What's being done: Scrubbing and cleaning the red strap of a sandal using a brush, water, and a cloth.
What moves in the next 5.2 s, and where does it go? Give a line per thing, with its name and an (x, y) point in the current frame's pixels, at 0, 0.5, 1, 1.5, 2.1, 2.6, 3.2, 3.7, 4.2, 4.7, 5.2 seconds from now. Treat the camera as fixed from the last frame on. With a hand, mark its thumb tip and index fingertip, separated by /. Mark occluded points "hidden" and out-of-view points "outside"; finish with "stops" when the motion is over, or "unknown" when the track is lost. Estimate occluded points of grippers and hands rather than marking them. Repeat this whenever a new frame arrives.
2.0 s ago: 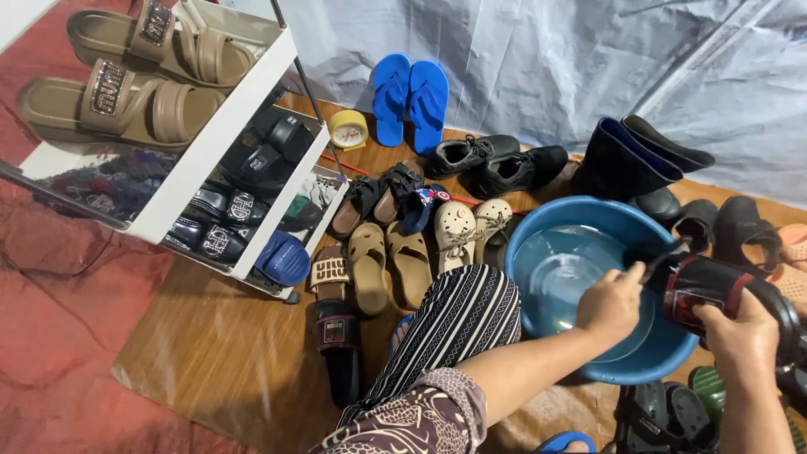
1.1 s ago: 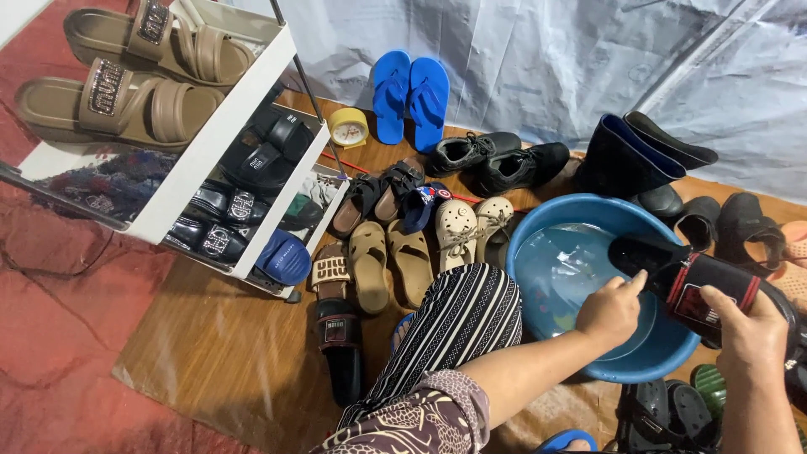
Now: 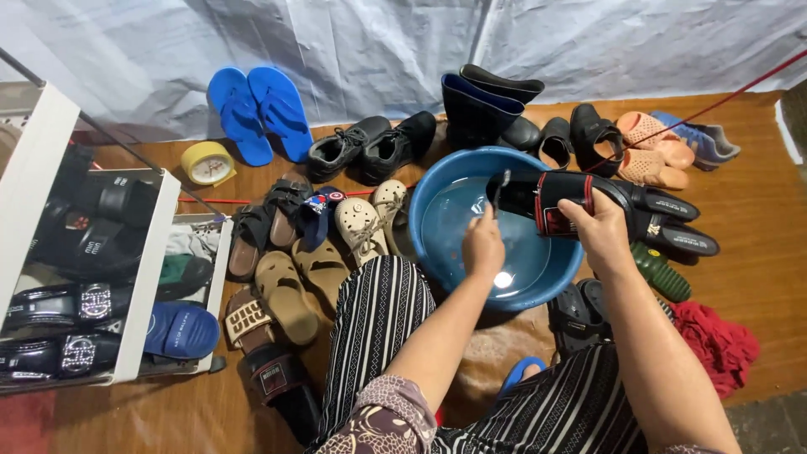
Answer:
black slide sandal with red-trimmed strap: (556, 203) (554, 204) (565, 206) (573, 206) (586, 209) (584, 208) (573, 208) stops
black toothbrush: (496, 199) (491, 194) (513, 214) (500, 217) (504, 219) (507, 221) (518, 221) (502, 222) (495, 219) (496, 222) (519, 236)
left hand: (495, 224)/(490, 204) (487, 218)/(484, 200) (506, 235)/(505, 222) (494, 237)/(492, 228) (471, 263)/(470, 269) (506, 239)/(504, 237) (505, 240)/(509, 236) (499, 233)/(500, 239) (491, 236)/(490, 240) (491, 239)/(490, 246) (510, 248)/(508, 251)
right hand: (557, 204)/(565, 194) (555, 207)/(562, 195) (586, 197)/(593, 193) (589, 196)/(599, 195) (589, 203)/(599, 205) (598, 196)/(605, 202) (585, 194)/(593, 198) (581, 195)/(589, 199) (590, 194)/(596, 198) stops

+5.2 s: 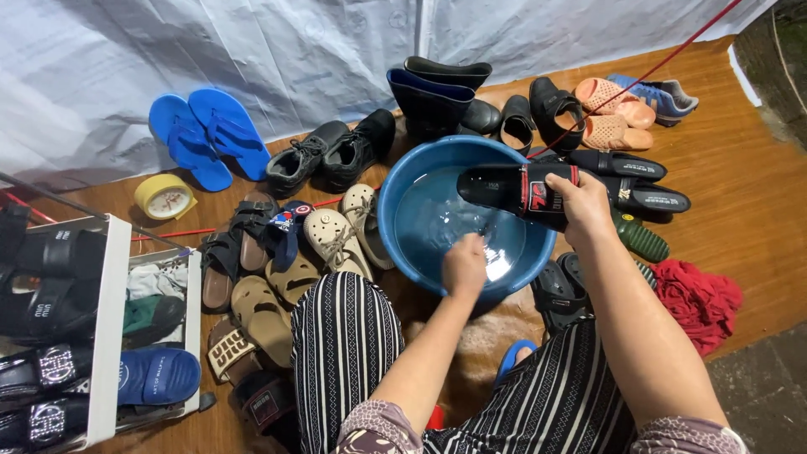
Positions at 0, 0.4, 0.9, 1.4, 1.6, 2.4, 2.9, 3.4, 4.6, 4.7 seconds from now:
black slide sandal with red-trimmed strap: (531, 189) (534, 189) (523, 197) (530, 191) (526, 193) (534, 184) (529, 193) (561, 192) (513, 204) (511, 206)
black toothbrush: (485, 227) (469, 218) (497, 230) (468, 227) (477, 221) (477, 228) (498, 232) hidden (472, 210) (468, 209)
left hand: (479, 240)/(478, 244) (466, 237)/(463, 241) (491, 242)/(485, 246) (470, 236)/(465, 249) (474, 235)/(472, 247) (475, 239)/(470, 253) (492, 245)/(485, 254) (448, 263)/(443, 265) (465, 229)/(467, 237) (457, 232)/(459, 240)
right hand: (544, 175)/(552, 177) (550, 173)/(559, 176) (536, 182)/(546, 179) (542, 179)/(551, 178) (533, 181)/(544, 177) (540, 179)/(549, 173) (533, 185)/(541, 179) (551, 189)/(570, 193) (522, 214)/(524, 205) (524, 214)/(525, 204)

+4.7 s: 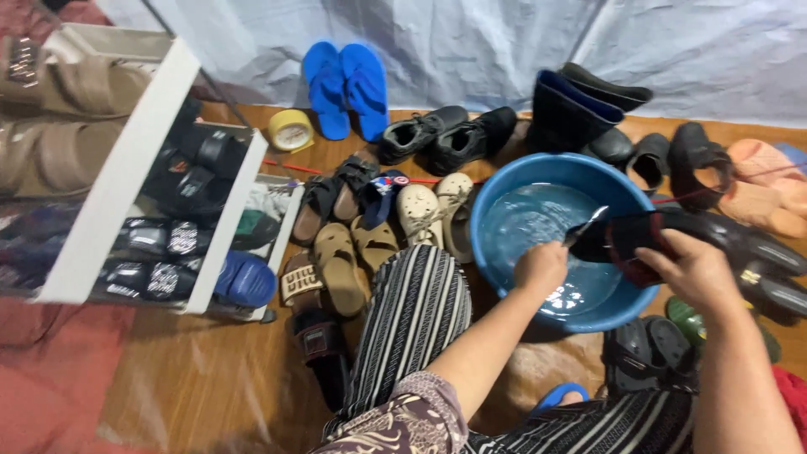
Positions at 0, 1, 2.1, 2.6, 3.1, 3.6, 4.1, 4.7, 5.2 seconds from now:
black slide sandal with red-trimmed strap: (634, 245) (668, 240) (675, 239) (669, 235) (670, 236) (667, 237) (664, 226) (655, 241) (630, 254)
black toothbrush: (581, 232) (606, 242) (598, 228) (577, 228) (566, 229) (552, 234) (588, 263) (604, 240) (616, 246)
left hand: (562, 251)/(559, 260) (589, 257)/(590, 255) (582, 246)/(581, 253) (565, 245)/(562, 247) (555, 248)/(552, 253) (544, 251)/(544, 258) (579, 275)/(588, 282) (587, 259)/(585, 262) (602, 268)/(601, 264)
right hand: (647, 257)/(651, 248) (659, 249)/(673, 258) (650, 247)/(657, 247) (661, 248)/(671, 254) (667, 248)/(673, 240) (666, 247)/(670, 240) (660, 236)/(665, 229) (642, 249)/(650, 252) (625, 246)/(636, 249)

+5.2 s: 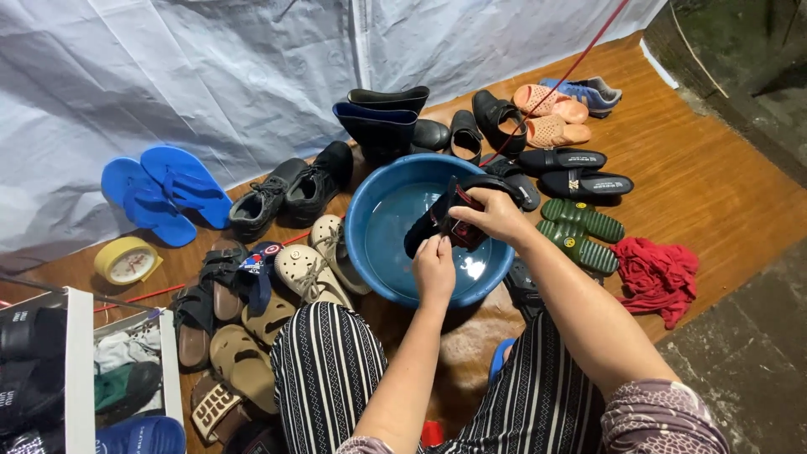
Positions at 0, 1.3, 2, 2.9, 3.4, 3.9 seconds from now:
black slide sandal with red-trimmed strap: (459, 217) (428, 237) (427, 237) (427, 230) (423, 223) (419, 226)
black toothbrush: (448, 216) (435, 208) (440, 208) (453, 191) (466, 194) (477, 268)
left hand: (446, 239)/(447, 235) (440, 245)/(439, 243) (431, 244)/(434, 242) (427, 245)/(430, 234) (426, 240)/(430, 227) (419, 245)/(421, 229)
right hand: (450, 213)/(462, 211) (446, 218)/(445, 215) (452, 223)/(445, 207) (467, 206)/(457, 194) (451, 199)/(458, 206) (436, 207)/(449, 218)

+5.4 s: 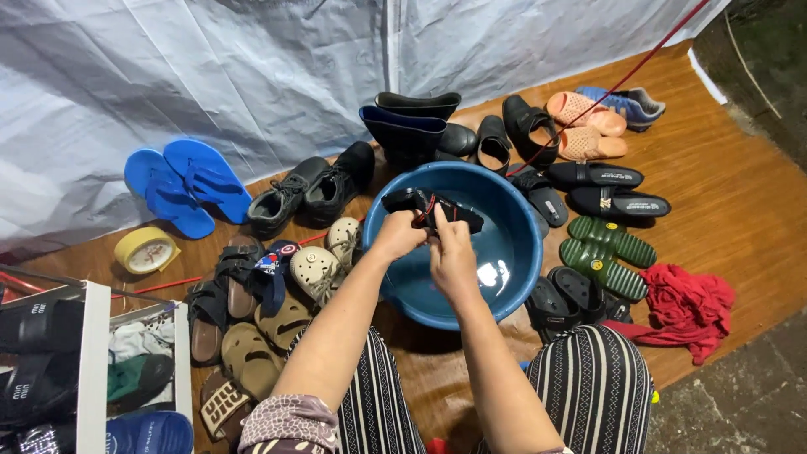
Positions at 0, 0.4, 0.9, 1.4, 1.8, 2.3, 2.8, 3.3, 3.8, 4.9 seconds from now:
black slide sandal with red-trimmed strap: (431, 211) (422, 199) (413, 200) (412, 205) (406, 208) (414, 208) (416, 200) (410, 201) (405, 203) (403, 201)
black toothbrush: hidden (466, 222) (481, 228) (459, 262) (441, 238) (442, 235) (461, 225) (472, 223) (471, 225) (435, 225)
left hand: (432, 234)/(425, 233) (426, 223)/(419, 225) (408, 204)/(408, 203) (398, 182)/(403, 198) (390, 180)/(403, 201) (400, 184)/(409, 206) (417, 195)/(415, 218) (410, 206)/(404, 215) (399, 204)/(396, 208) (388, 199)/(385, 203)
right hand: (435, 242)/(436, 204) (468, 234)/(469, 222) (479, 254)/(485, 230) (464, 280)/(464, 275) (447, 261)/(443, 240) (446, 257)/(444, 239) (464, 255)/(463, 232) (473, 255)/(475, 233) (471, 257)/(474, 235) (441, 252)/(437, 228)

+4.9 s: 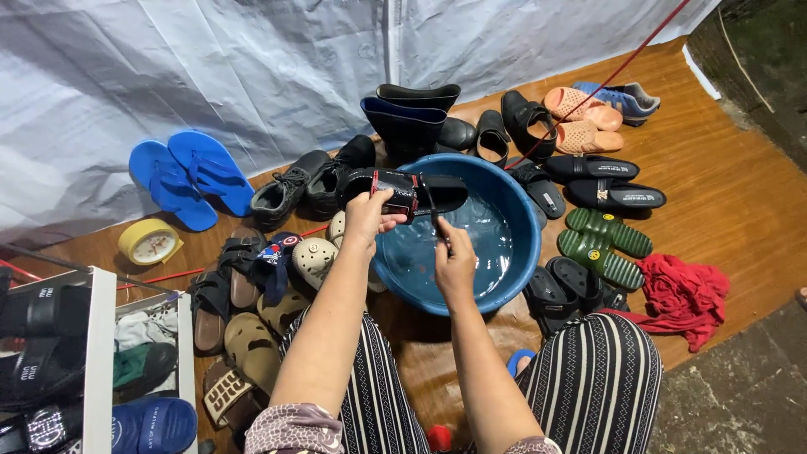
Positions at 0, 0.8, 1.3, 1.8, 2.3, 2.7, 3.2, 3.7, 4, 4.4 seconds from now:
black slide sandal with red-trimmed strap: (403, 193) (396, 204) (394, 202) (389, 201) (385, 196) (388, 199) (397, 195) stops
black toothbrush: (435, 216) (458, 223) (423, 237) (429, 236) (462, 246) (457, 245) (444, 226) (456, 226) (458, 234) (463, 222)
left hand: (390, 190)/(386, 195) (370, 186)/(370, 198) (371, 186)/(368, 197) (370, 185)/(369, 197) (389, 196)/(385, 207) (392, 206)/(387, 218) (398, 203)/(394, 215) (388, 194)/(386, 204) (383, 189)/(381, 193) (377, 188)/(375, 190)
right hand: (441, 242)/(438, 218) (464, 246)/(461, 228) (433, 257)/(427, 239) (439, 257)/(434, 240) (470, 266)/(468, 257) (466, 265)/(463, 256) (444, 251)/(444, 235) (455, 247)/(455, 230) (456, 254)/(458, 240) (461, 247)/(463, 235)

